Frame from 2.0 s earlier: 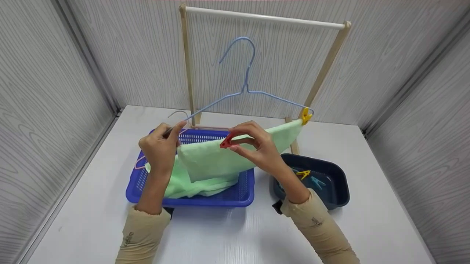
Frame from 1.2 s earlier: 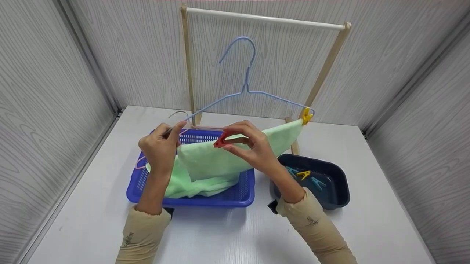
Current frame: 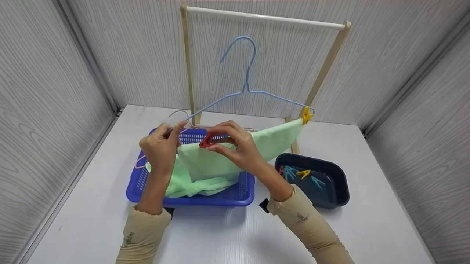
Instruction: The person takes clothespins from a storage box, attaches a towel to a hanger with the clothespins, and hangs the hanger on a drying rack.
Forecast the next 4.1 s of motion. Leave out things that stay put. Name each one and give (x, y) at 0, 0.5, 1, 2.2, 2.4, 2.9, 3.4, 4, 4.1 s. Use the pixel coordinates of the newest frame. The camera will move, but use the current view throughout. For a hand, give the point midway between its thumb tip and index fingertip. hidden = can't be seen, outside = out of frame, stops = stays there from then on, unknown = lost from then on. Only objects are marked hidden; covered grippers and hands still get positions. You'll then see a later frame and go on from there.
light green towel: (231, 162) (230, 163) (251, 147) (251, 148) (251, 149) (251, 149) (251, 148) (257, 148) (259, 148)
red clothespin: (206, 142) (202, 141) (195, 144) (192, 146) (192, 146) (192, 148) (190, 144) stops
right hand: (207, 137) (204, 136) (196, 138) (189, 135) (188, 136) (187, 137) (185, 139) (198, 136) (203, 135)

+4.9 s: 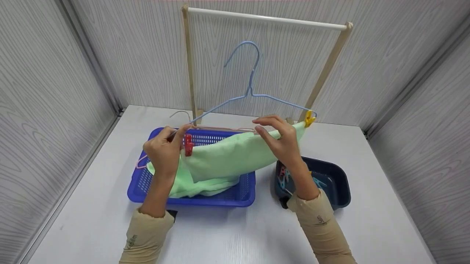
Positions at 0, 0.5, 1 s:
right hand: (253, 122) (296, 108) (319, 108)

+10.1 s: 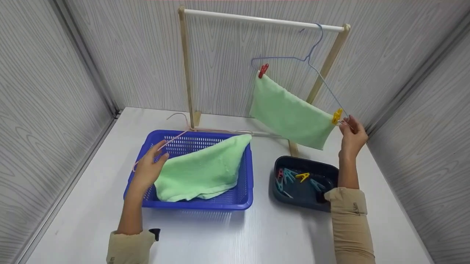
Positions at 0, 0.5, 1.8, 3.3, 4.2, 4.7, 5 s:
left hand: (163, 143) (150, 162) (191, 203) stops
right hand: (343, 116) (345, 128) (317, 169) (314, 179) (316, 182) stops

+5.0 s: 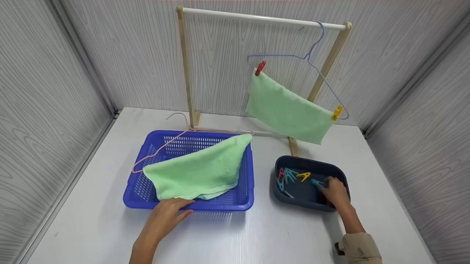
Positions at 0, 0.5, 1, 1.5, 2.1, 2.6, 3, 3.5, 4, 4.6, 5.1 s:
pink wire hanger: (189, 129) (189, 129) (189, 129) (189, 129) (189, 129) (189, 129) (189, 129) (189, 130) (196, 112) (200, 108) (203, 107)
light green towel: (203, 170) (203, 170) (203, 170) (203, 170) (203, 170) (203, 170) (203, 170) (203, 171) (198, 168) (198, 163) (197, 161)
left hand: (190, 203) (191, 203) (191, 203) (191, 203) (171, 174) (150, 149) (150, 151) (154, 151) (153, 141) (152, 139) (149, 139)
right hand: (319, 181) (320, 171) (319, 169) stops

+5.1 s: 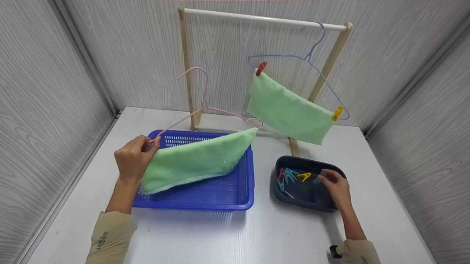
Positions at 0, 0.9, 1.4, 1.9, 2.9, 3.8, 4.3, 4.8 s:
pink wire hanger: (204, 106) (218, 87) (227, 85) (233, 86) (235, 89) stops
light green towel: (198, 160) (211, 149) (219, 148) (224, 148) stops
teal clothespin: (319, 179) (319, 179) (320, 177) (321, 173) (325, 151) (314, 136) (310, 128) (306, 123)
left hand: (150, 138) (159, 125) (167, 121) (171, 122) stops
right hand: (317, 168) (317, 169) (319, 167) (320, 162) (324, 143) (313, 130) (310, 123) (307, 118)

